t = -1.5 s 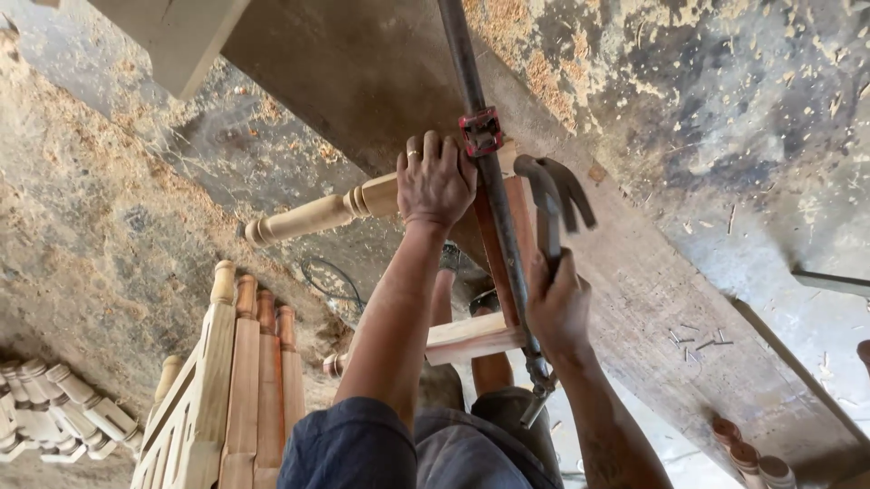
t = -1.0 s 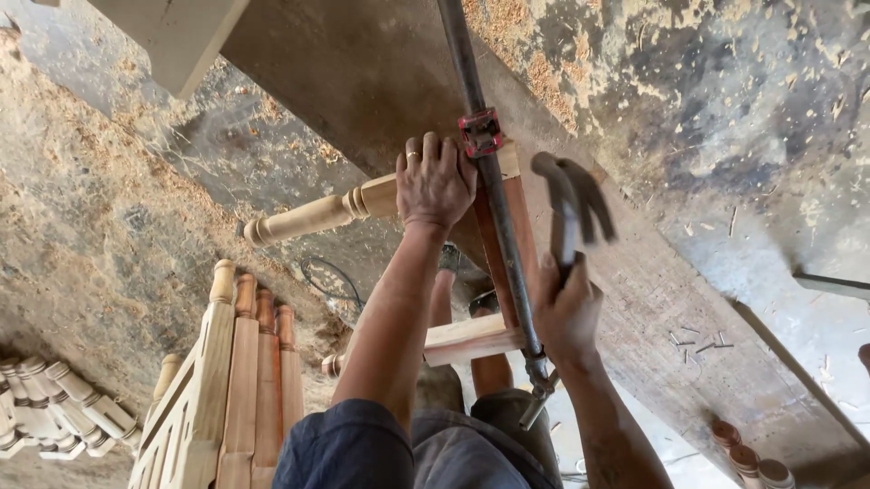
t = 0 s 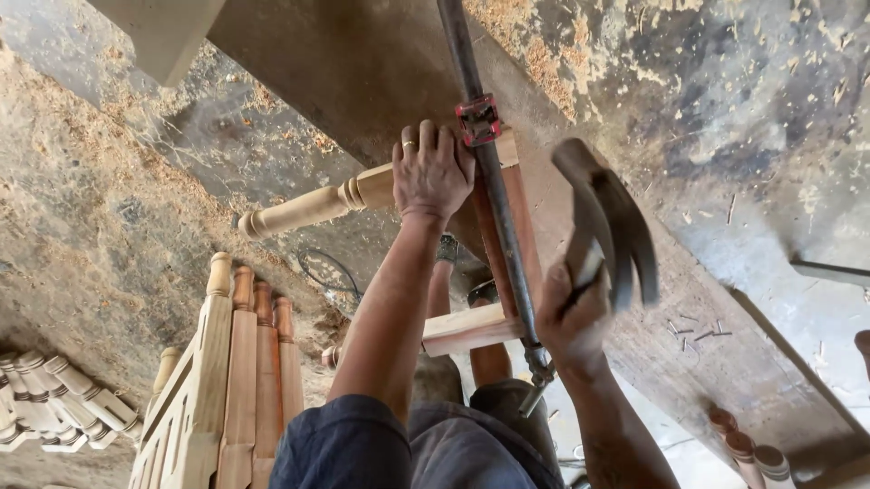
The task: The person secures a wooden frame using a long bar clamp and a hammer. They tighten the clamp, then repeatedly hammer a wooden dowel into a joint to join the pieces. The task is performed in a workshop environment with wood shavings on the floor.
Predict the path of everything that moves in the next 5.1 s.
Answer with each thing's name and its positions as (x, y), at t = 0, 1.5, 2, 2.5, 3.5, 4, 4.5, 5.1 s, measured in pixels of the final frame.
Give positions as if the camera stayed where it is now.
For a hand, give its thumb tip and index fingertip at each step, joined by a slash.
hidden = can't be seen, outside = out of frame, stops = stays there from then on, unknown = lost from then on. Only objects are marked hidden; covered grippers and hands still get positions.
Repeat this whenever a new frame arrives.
claw hammer: (594, 238) (542, 203) (565, 197) (586, 206) (566, 147) (560, 157) (555, 155) (604, 344)
right hand: (551, 257)/(555, 261) (541, 242)/(555, 242) (554, 239)/(568, 240) (563, 243)/(576, 243) (545, 185)/(571, 177) (555, 166)/(571, 145) (549, 153)/(576, 137) (563, 348)/(592, 361)

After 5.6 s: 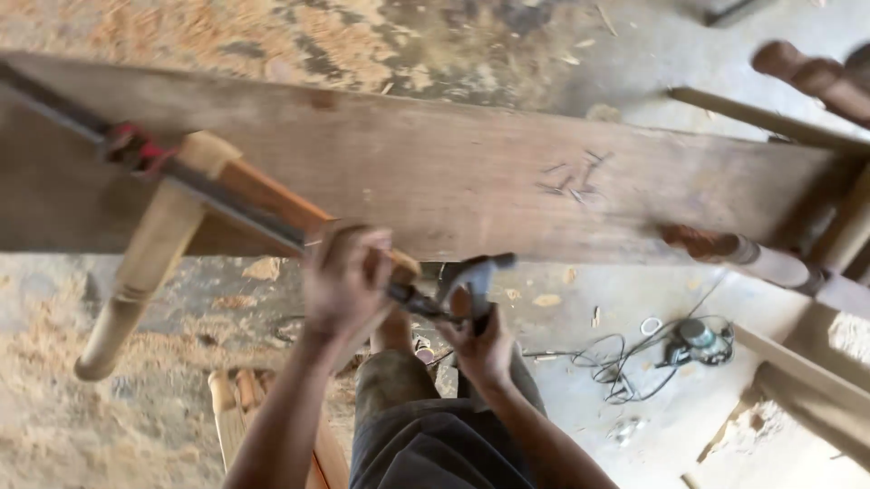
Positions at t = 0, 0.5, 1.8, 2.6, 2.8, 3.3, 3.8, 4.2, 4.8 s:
claw hammer: (477, 288) (511, 285) (462, 315) (423, 351) (427, 342) (464, 333) (485, 349) (452, 335) (447, 315)
small dowel pin: hidden (548, 173) (370, 319) (376, 317) (374, 317) hidden hidden hidden hidden
left hand: (387, 236)/(382, 233) (548, 190)/(547, 173) (369, 318)/(362, 313) (373, 320)/(367, 312) (372, 320)/(366, 313) (396, 332)/(340, 297) (396, 316)/(366, 285) (401, 309)/(371, 279) (392, 306)/(374, 274)
right hand: (439, 326)/(473, 320) (461, 319)/(486, 304) (439, 339)/(461, 329) (430, 376)/(437, 360) (436, 373)/(445, 361) (464, 365)/(476, 359) (480, 381)/(485, 378) (456, 357)/(461, 338) (465, 339)/(482, 331)

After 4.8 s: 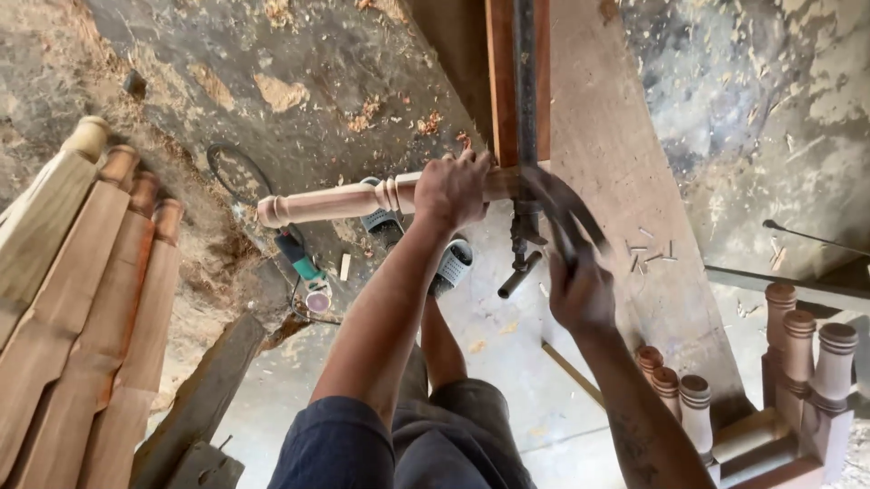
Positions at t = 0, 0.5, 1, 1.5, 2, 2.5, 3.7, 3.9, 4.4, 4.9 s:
claw hammer: (561, 221) (551, 205) (554, 202) (567, 207) (579, 210) (561, 212) (671, 285) (556, 194) stops
left hand: (472, 189)/(482, 151) (470, 193)/(479, 161) (471, 193)/(480, 156) (465, 185)/(480, 156) (470, 186)/(474, 155) (466, 185)/(472, 157) (448, 177)/(450, 164) (452, 175)/(451, 171) (453, 182)/(456, 171) (450, 179)/(461, 150)
right hand: (561, 251)/(573, 259) (551, 240)/(564, 237) (558, 233)/(570, 223) (565, 237)/(577, 232) (570, 240)/(578, 240) (557, 238)/(571, 228) (564, 224)/(576, 217) (560, 220)/(574, 210) (564, 224)/(574, 215) (558, 216)/(574, 209)

